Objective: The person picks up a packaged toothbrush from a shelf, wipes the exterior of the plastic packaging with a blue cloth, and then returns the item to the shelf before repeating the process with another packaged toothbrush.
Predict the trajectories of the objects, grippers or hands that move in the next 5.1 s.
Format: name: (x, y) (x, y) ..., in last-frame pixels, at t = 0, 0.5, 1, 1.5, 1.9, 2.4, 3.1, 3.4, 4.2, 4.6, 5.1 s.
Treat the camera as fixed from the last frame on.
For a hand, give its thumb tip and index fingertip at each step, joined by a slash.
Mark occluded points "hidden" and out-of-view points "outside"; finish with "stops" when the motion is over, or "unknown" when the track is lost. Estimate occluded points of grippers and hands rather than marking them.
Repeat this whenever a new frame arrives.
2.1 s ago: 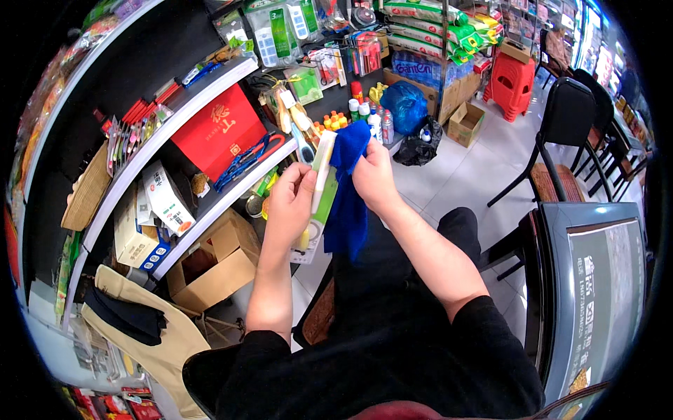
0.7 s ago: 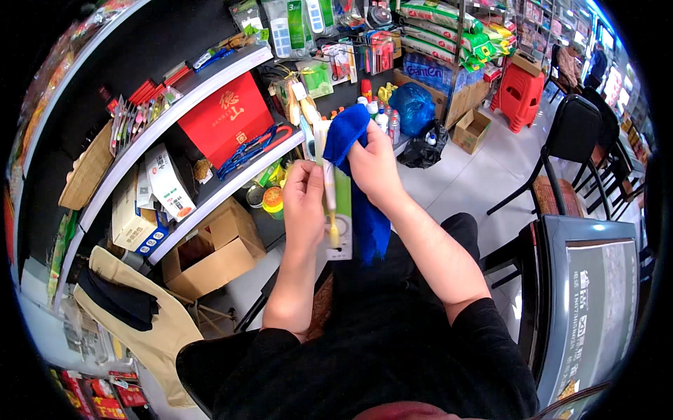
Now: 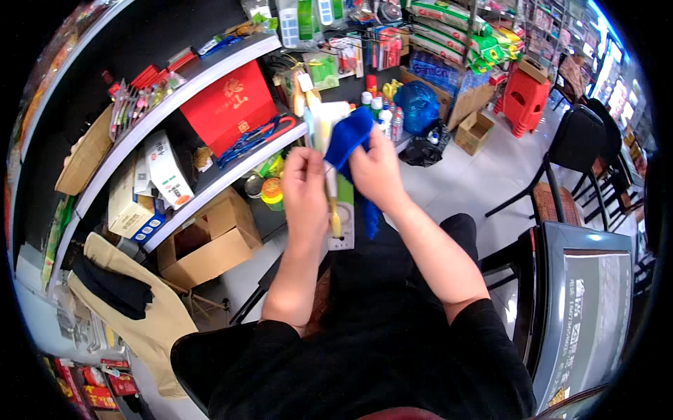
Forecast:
green and white packaged toothbrush: (336, 176) (298, 145) (316, 141) (311, 137) (307, 139) (305, 137) (309, 139) (311, 139) (301, 141) (305, 141) (312, 137)
blue cloth: (352, 152) (331, 207) (335, 166) (348, 191) (338, 193) (331, 195) (345, 198) (342, 203) (343, 209) (337, 191) (338, 186)
left hand: (315, 148)/(320, 156) (276, 125)/(283, 130) (294, 116)/(301, 119) (287, 113)/(296, 113) (288, 114)/(293, 115) (283, 121)/(291, 120) (302, 134)/(311, 124) (297, 131)/(309, 121) (286, 133)/(301, 125) (293, 139)/(309, 130) (303, 141)/(323, 132)
right hand: (346, 139)/(343, 129) (325, 193)/(321, 188) (330, 161)/(329, 156) (342, 173)/(338, 167) (334, 181)/(329, 177) (328, 184)/(328, 171) (345, 174)/(336, 182) (343, 186)/(335, 191) (340, 192)/(335, 198) (341, 186)/(342, 167) (337, 177)/(338, 167)

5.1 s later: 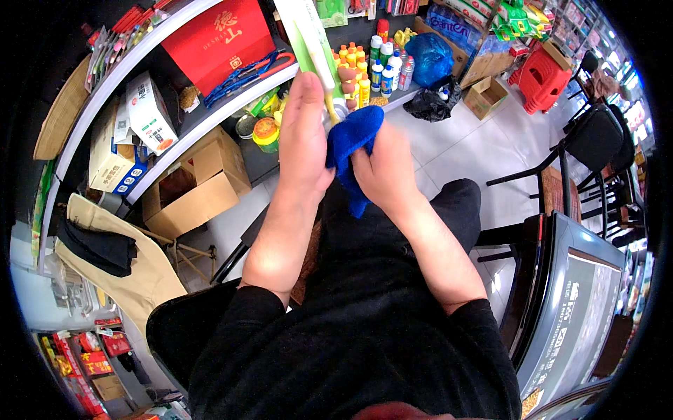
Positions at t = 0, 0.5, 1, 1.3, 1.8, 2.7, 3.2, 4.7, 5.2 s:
green and white packaged toothbrush: (319, 67) (335, 72) (362, 72) (382, 71) (393, 73) (418, 91) (417, 88) (423, 101) (349, 63)
blue cloth: (351, 147) (355, 151) (368, 111) (388, 99) (398, 100) (446, 97) (436, 110) (467, 129) (407, 168)
left hand: (302, 71)/(336, 62) (319, 78)/(348, 68) (339, 94)/(363, 77) (374, 114)/(376, 85) (376, 124)/(381, 102) (403, 134)/(404, 99) (396, 132)/(394, 104) (366, 114)/(405, 95) (363, 80)/(362, 65)
right hand: (351, 134)/(354, 119) (351, 144)/(362, 123) (363, 99)/(376, 88) (384, 71)/(393, 76) (398, 78)/(407, 78) (463, 33)/(455, 38) (439, 73)/(445, 74) (489, 77)/(467, 81) (405, 133)/(403, 114)

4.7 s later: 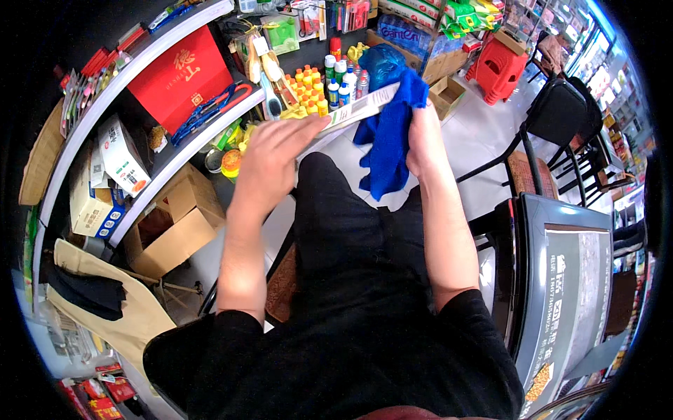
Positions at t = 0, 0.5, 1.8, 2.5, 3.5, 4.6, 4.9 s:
green and white packaged toothbrush: (342, 118) (273, 97) (287, 97) (305, 99) (385, 118) (363, 152) (358, 148)
blue cloth: (390, 134) (342, 180) (304, 192) (319, 157) (403, 97) (387, 125) (379, 125)
left hand: (292, 139)/(322, 116) (284, 111)/(287, 96) (265, 116)/(290, 106) (284, 122)/(312, 114) (366, 183)/(360, 143) (364, 150)/(371, 147) (357, 149)/(363, 146)
right hand: (404, 81)/(384, 90) (335, 149)/(332, 132) (295, 178)/(313, 171) (308, 135)/(324, 130) (408, 59)/(402, 57) (393, 72)/(386, 70) (387, 70)/(378, 75)

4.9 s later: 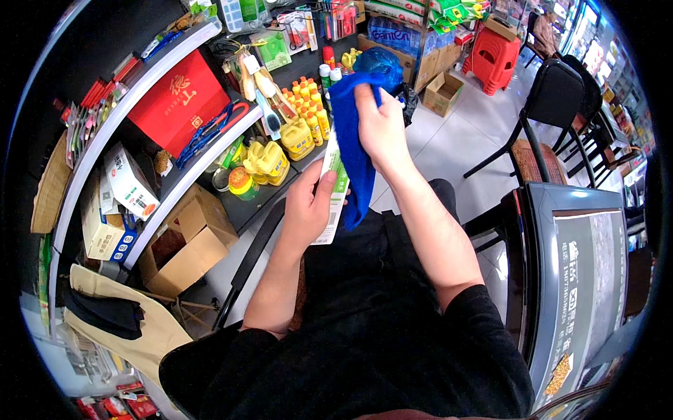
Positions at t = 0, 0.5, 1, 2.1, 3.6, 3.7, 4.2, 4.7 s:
green and white packaged toothbrush: (334, 166) (335, 172) (337, 172) (337, 166) (318, 172) (321, 173) (328, 167) (326, 167)
blue cloth: (351, 142) (357, 147) (363, 149) (361, 145) (335, 141) (345, 150) (352, 131) (359, 146)
left hand: (333, 168)/(340, 163) (334, 173)/(341, 166) (334, 173)/(340, 170) (327, 168)/(333, 161) (314, 174)/(320, 164) (319, 175)/(324, 164) (325, 168)/(332, 163) (319, 171)/(325, 162)
right hand: (352, 86)/(345, 92) (357, 86)/(352, 88) (378, 79)/(355, 86) (376, 74)/(354, 83) (331, 90)/(321, 90) (345, 88)/(328, 92) (368, 72)/(345, 83) (365, 79)/(341, 92)

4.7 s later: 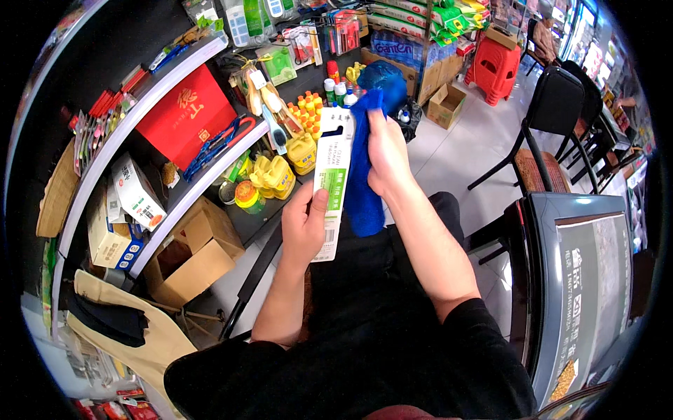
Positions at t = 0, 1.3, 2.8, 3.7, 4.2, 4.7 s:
green and white packaged toothbrush: (331, 183) (294, 188) (339, 110) (357, 150) (354, 150) (336, 133)
blue cloth: (362, 163) (304, 191) (350, 168) (381, 137) (379, 133) (345, 164)
left hand: (324, 187)/(331, 178) (264, 128)/(273, 123) (342, 191)/(338, 186) (353, 198)/(355, 193) (345, 194)/(345, 187) (283, 160)/(297, 163)
right hand: (367, 98)/(345, 111) (297, 188)/(297, 185) (342, 139)/(334, 142) (366, 80)/(362, 77) (368, 84)/(358, 88) (330, 139)/(324, 136)

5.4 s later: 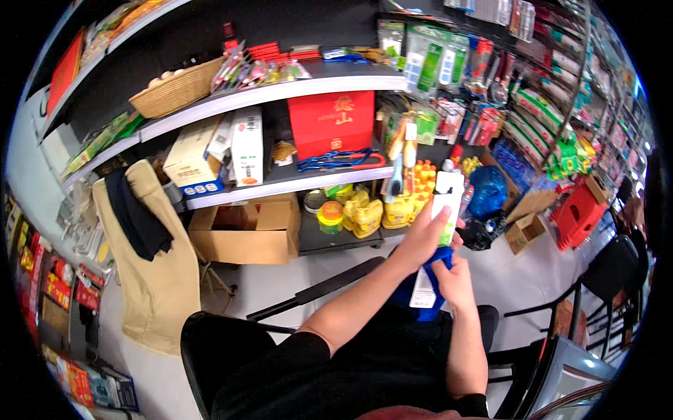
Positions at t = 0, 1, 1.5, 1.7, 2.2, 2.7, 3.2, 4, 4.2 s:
green and white packaged toothbrush: (439, 236) (473, 222) (511, 214) (516, 229) (518, 241) (513, 247) (506, 229) (483, 246) (481, 226)
blue cloth: (431, 278) (465, 254) (500, 243) (519, 247) (525, 248) (529, 240) (496, 244) (482, 271) (473, 269)
left hand: (446, 203)/(452, 201) (479, 188)/(483, 189) (492, 257)/(490, 257) (493, 270)/(491, 267) (493, 268)/(492, 268) (490, 259)/(493, 265) (487, 250)/(489, 236) (498, 210)/(503, 211) (487, 187)/(494, 190)
right hand: (429, 259)/(423, 259) (462, 246)/(459, 243) (505, 227)/(499, 225) (530, 212)/(522, 211) (541, 219)/(535, 215) (549, 207)/(543, 204) (518, 223)/(508, 219) (481, 248)/(476, 244) (473, 256)/(467, 254)

